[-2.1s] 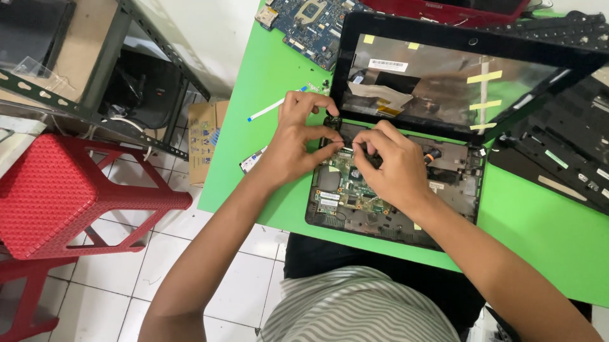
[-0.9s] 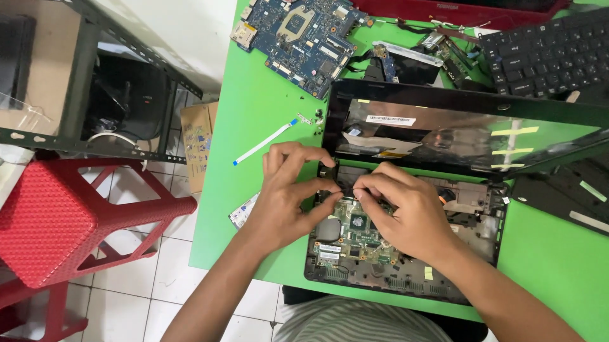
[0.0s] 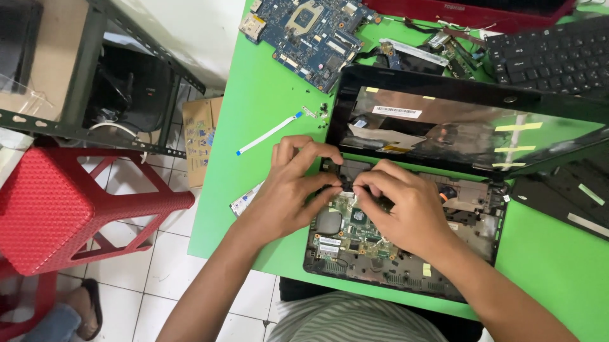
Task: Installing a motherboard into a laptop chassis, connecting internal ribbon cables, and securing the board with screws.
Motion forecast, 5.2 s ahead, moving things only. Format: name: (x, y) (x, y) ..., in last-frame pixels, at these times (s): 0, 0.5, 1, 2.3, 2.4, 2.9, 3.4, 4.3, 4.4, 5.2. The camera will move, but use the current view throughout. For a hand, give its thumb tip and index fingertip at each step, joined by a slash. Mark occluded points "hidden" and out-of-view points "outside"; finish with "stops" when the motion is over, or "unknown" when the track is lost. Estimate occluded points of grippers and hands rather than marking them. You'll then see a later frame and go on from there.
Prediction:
black display cable with silver connector: (347, 190) (347, 190) (346, 190) (345, 195) (347, 195) (351, 195) (358, 197) (355, 189) (353, 187) (354, 192)
left hand: (338, 188)/(336, 189) (340, 186)/(335, 188) (340, 187)/(336, 188) (339, 200)/(337, 196) (338, 200)/(337, 196) (346, 195)/(341, 191) (349, 197)/(348, 195) (347, 188)/(344, 188) (344, 186)/(341, 186) (348, 196)/(352, 186)
right hand: (359, 186)/(357, 187) (360, 185)/(356, 187) (359, 188)/(358, 188) (358, 198)/(355, 196) (359, 196)/(355, 195) (364, 187)/(361, 198) (368, 188)/(361, 203) (366, 186)/(357, 185) (367, 185)/(357, 182) (365, 185)/(359, 181)

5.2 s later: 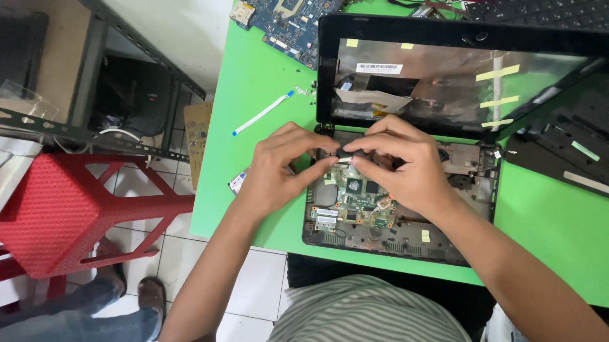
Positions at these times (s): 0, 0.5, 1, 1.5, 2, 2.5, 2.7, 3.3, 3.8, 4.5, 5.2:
left hand: (338, 161)/(341, 148) (338, 159)/(343, 141) (333, 161)/(331, 151) (336, 159)/(336, 153) (339, 160)/(334, 160) (337, 154)/(339, 144) (340, 157)/(340, 148) (330, 149)/(342, 157) (332, 146)/(339, 147) (332, 156)/(335, 155) (334, 159)/(331, 158)
right hand: (356, 151)/(349, 146) (350, 158)/(348, 140) (352, 157)/(349, 130) (353, 155)/(344, 145) (343, 170)/(344, 154) (351, 150)/(346, 155) (353, 147)/(350, 157) (355, 157)/(345, 142) (350, 159)/(344, 145) (356, 155)/(348, 153) (351, 157)/(349, 157)

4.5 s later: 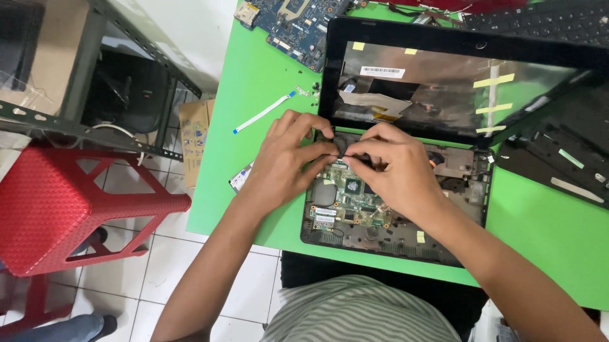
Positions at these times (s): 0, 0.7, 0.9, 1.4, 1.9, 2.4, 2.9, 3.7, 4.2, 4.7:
left hand: (332, 155)/(336, 154) (334, 157)/(332, 156) (334, 158)/(331, 157) (334, 160)/(335, 159) (334, 161)/(333, 163) (334, 170)/(332, 164) (331, 168)/(327, 164) (335, 166)/(335, 162) (337, 160)/(341, 160) (341, 162)/(342, 166)
right hand: (355, 154)/(348, 152) (351, 156)/(349, 156) (351, 157)/(349, 156) (349, 159)/(344, 156) (345, 162)/(343, 160) (347, 161)/(340, 158) (345, 160)/(341, 160) (351, 148)/(347, 159) stops

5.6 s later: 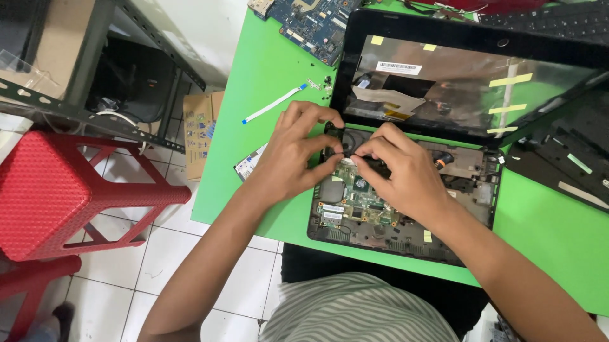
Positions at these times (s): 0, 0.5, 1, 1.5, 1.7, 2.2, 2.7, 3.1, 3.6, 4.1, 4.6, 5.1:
right hand: (358, 155)/(361, 156) (359, 154)/(359, 156) (360, 157)/(355, 156) (359, 160)/(360, 161) (357, 160)/(362, 164) (358, 165)/(360, 160) (356, 165)/(360, 163) (361, 168)/(358, 156) (359, 172)/(352, 156) (358, 174)/(352, 155) (367, 158)/(358, 153) (359, 179)/(355, 160)

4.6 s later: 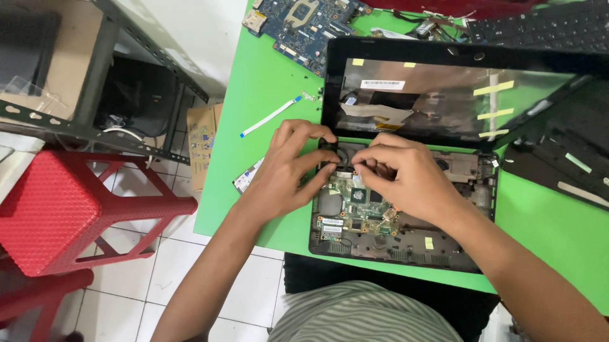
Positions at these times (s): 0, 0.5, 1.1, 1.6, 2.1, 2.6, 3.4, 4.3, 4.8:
left hand: (335, 167)/(335, 166) (337, 178)/(335, 169) (336, 177)/(336, 168) (339, 177)/(340, 169) (342, 181)/(342, 168) (341, 176)/(339, 172) (338, 174)/(335, 170) (332, 182)/(334, 164) (331, 184)/(331, 162)
right hand: (362, 167)/(354, 162) (356, 188)/(351, 169) (351, 185)/(347, 166) (352, 185)/(346, 163) (350, 187)/(349, 170) (353, 184)/(350, 172) (352, 184)/(351, 171) (354, 169)/(351, 168) (351, 157)/(349, 159)

